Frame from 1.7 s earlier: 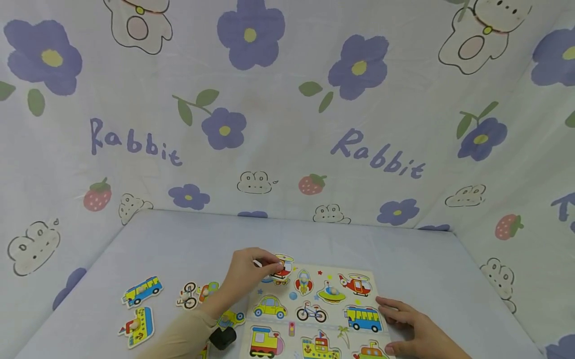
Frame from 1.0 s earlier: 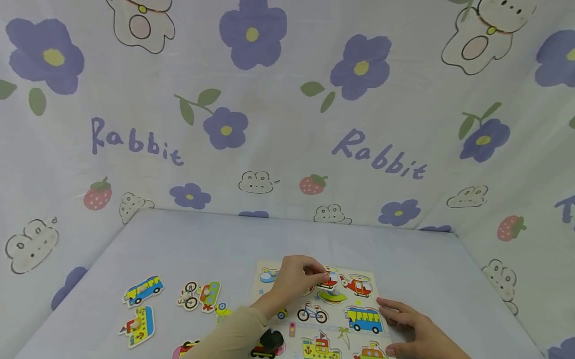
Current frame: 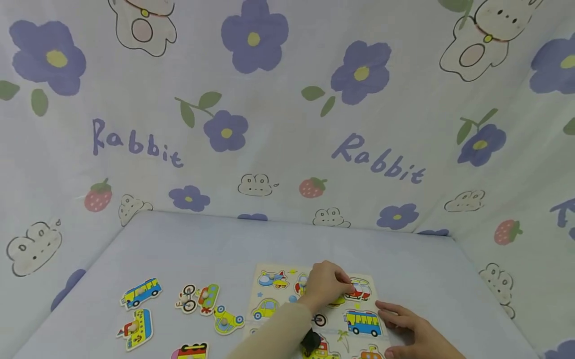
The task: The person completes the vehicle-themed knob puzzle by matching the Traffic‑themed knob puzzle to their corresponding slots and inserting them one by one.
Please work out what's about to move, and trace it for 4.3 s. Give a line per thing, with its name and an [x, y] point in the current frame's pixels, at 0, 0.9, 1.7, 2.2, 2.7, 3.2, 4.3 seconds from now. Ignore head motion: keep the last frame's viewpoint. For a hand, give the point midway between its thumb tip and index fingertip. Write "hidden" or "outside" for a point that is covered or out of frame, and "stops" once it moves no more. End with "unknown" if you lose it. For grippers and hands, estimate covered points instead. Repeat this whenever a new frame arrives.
left hand: [353, 276] [358, 276] [358, 276] [358, 276] [357, 276] [358, 277] [314, 255]

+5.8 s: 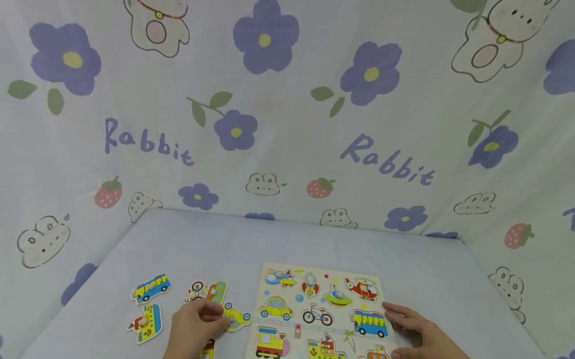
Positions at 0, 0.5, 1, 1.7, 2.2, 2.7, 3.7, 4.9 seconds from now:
yellow car puzzle piece: [235, 318] [237, 317] [237, 317] [238, 317] [239, 310] [253, 302] [269, 311] [277, 310]
left hand: [239, 303] [241, 302] [244, 302] [245, 301] [245, 292] [261, 283] [278, 295] [288, 291]

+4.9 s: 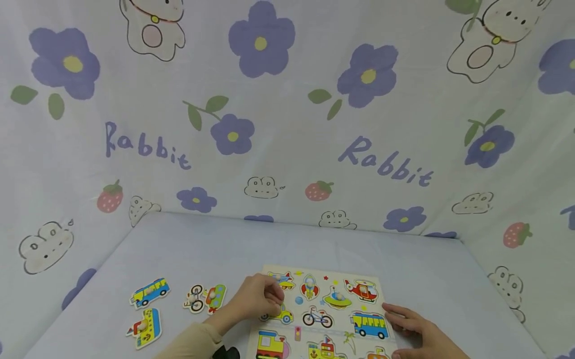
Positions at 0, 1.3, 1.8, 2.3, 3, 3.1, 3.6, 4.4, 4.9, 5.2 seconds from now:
left hand: [287, 293] [287, 292] [287, 292] [287, 292] [287, 292] [286, 292] [232, 265] [210, 283] stops

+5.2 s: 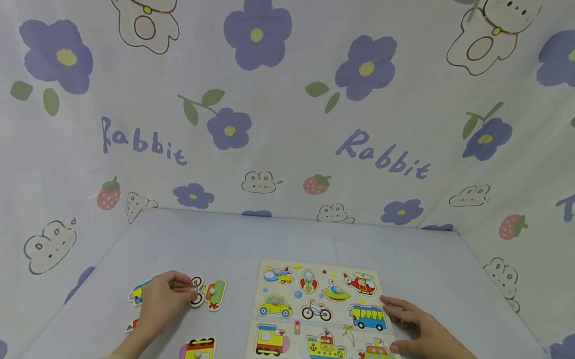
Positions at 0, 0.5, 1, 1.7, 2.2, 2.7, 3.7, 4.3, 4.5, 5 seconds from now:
bicycle puzzle piece: [195, 291] [199, 284] [213, 283] [238, 288] [269, 290] [298, 304] [314, 312] stops
left hand: [208, 278] [212, 272] [223, 270] [248, 274] [277, 274] [303, 287] [319, 296] [324, 294] stops

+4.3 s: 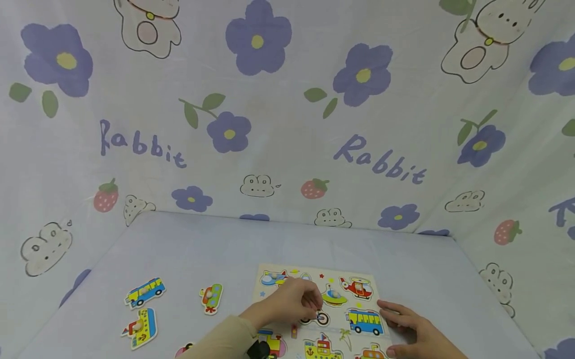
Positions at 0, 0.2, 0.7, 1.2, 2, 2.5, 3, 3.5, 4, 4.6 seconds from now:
left hand: [321, 299] [321, 298] [320, 296] [320, 297] [320, 296] [293, 272] [171, 267] [162, 271] [164, 274] [166, 279]

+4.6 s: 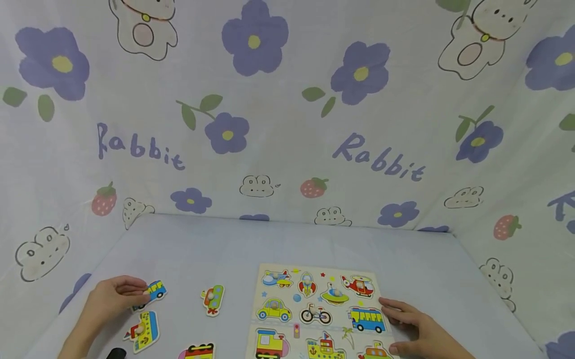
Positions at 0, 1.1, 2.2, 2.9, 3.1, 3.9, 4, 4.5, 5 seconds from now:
blue bus puzzle piece: [149, 295] [150, 295] [150, 294] [150, 294] [149, 295] [172, 278] [181, 277] [217, 281] [258, 291]
left hand: [167, 281] [168, 281] [167, 283] [167, 281] [167, 282] [188, 268] [195, 267] [229, 272] [266, 280]

